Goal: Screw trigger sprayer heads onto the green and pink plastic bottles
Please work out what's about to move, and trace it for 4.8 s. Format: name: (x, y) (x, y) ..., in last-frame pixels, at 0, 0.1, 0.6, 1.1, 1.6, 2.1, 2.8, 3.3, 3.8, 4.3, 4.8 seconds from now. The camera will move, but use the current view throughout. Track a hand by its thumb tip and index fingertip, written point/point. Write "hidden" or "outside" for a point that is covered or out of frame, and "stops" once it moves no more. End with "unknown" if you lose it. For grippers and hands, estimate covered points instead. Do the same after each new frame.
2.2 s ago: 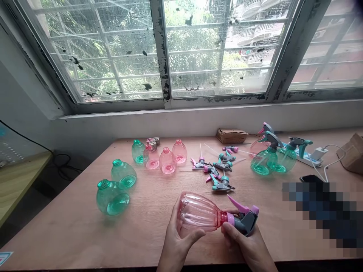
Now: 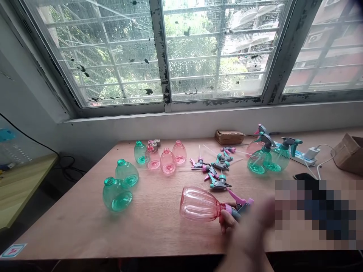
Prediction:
pink plastic bottle: hidden (206, 204) (200, 201) (198, 205) stops

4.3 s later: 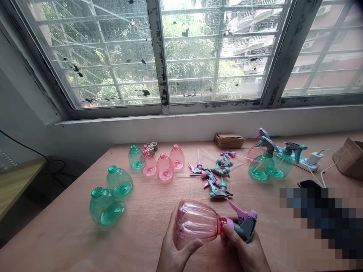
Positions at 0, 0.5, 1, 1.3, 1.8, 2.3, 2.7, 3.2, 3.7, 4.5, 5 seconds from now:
left hand: (199, 240)/(181, 203) (198, 236)/(181, 202) (199, 236)/(181, 202) (198, 237)/(180, 202) (199, 242)/(181, 203) (199, 243)/(181, 203) (202, 246)/(179, 203) (202, 248)/(180, 203) (200, 244)/(180, 203) stops

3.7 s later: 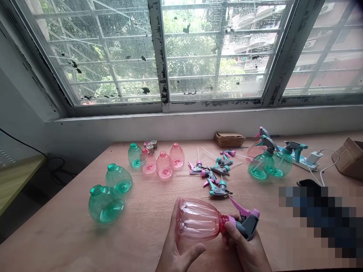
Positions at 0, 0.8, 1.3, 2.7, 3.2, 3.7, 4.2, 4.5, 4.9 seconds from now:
left hand: (200, 242)/(179, 201) (200, 239)/(181, 201) (200, 239)/(181, 200) (196, 237)/(180, 202) (197, 236)/(180, 200) (197, 237)/(180, 202) (199, 240)/(181, 200) (201, 239)/(179, 200) (199, 234)/(181, 200)

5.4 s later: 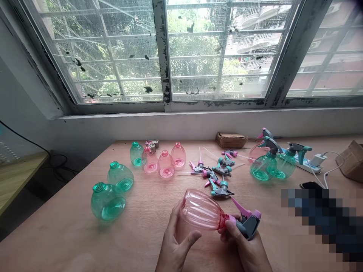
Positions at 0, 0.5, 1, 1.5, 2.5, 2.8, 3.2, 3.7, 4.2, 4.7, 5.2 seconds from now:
pink plastic bottle: (201, 210) (199, 212) (203, 211) (203, 209) (198, 213) (199, 211) (194, 218) (191, 221) (231, 224) (269, 203) (268, 183)
pink and grey trigger sprayer head: (247, 224) (245, 225) (249, 224) (248, 223) (241, 222) (242, 223) (237, 226) (233, 219) (284, 226) (278, 177) (282, 157)
left hand: (197, 227)/(185, 199) (192, 226)/(183, 201) (191, 226)/(184, 201) (192, 224)/(184, 201) (190, 221)/(181, 197) (191, 223)/(179, 198) (186, 218)/(180, 199) (187, 222)/(175, 201) (194, 225)/(188, 201) (194, 224)/(191, 206) (194, 223)/(191, 205)
right hand: (225, 221)/(224, 225) (223, 222)/(224, 224) (227, 221)/(226, 226) (226, 220)/(226, 225) (227, 219)/(219, 232) (229, 218)/(219, 221) (224, 225)/(218, 226) (222, 216)/(226, 247) (270, 227)/(267, 225) (270, 178)/(277, 184) (272, 166)/(287, 165)

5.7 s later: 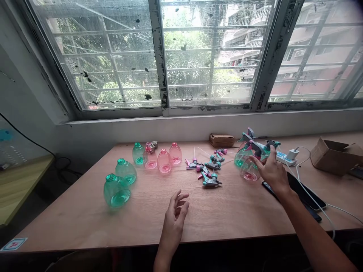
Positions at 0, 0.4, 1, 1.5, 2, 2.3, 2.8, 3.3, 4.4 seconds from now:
green plastic bottle: (117, 192) (117, 192) (140, 195) (180, 194) (179, 201) (179, 201) (180, 202) (182, 204) (190, 210)
teal and grey trigger sprayer head: (212, 182) (212, 182) (206, 183) (226, 176) (244, 189) (243, 188) (239, 188) (229, 187) (222, 200)
left hand: (186, 201)/(183, 191) (136, 197)/(120, 196) (149, 198)/(130, 196) (184, 203)/(166, 189) (166, 195)/(166, 189) (166, 194)/(167, 188) (166, 194)/(167, 188) (171, 195)/(170, 189) (188, 225)/(176, 191)
right hand: (252, 156)/(271, 146) (213, 195)/(212, 178) (212, 193)/(207, 180) (235, 187)/(230, 181) (250, 190)/(240, 187) (250, 190)/(240, 185) (242, 189)/(235, 187) (232, 190)/(226, 189) (209, 204)/(208, 202)

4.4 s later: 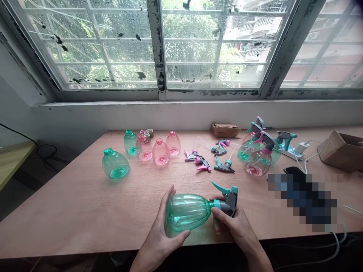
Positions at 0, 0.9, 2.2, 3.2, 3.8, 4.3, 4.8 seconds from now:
green plastic bottle: (189, 212) (190, 205) stops
left hand: (187, 230)/(173, 189) (189, 219)/(171, 186) stops
right hand: (213, 207)/(209, 201) (214, 206)/(216, 207) stops

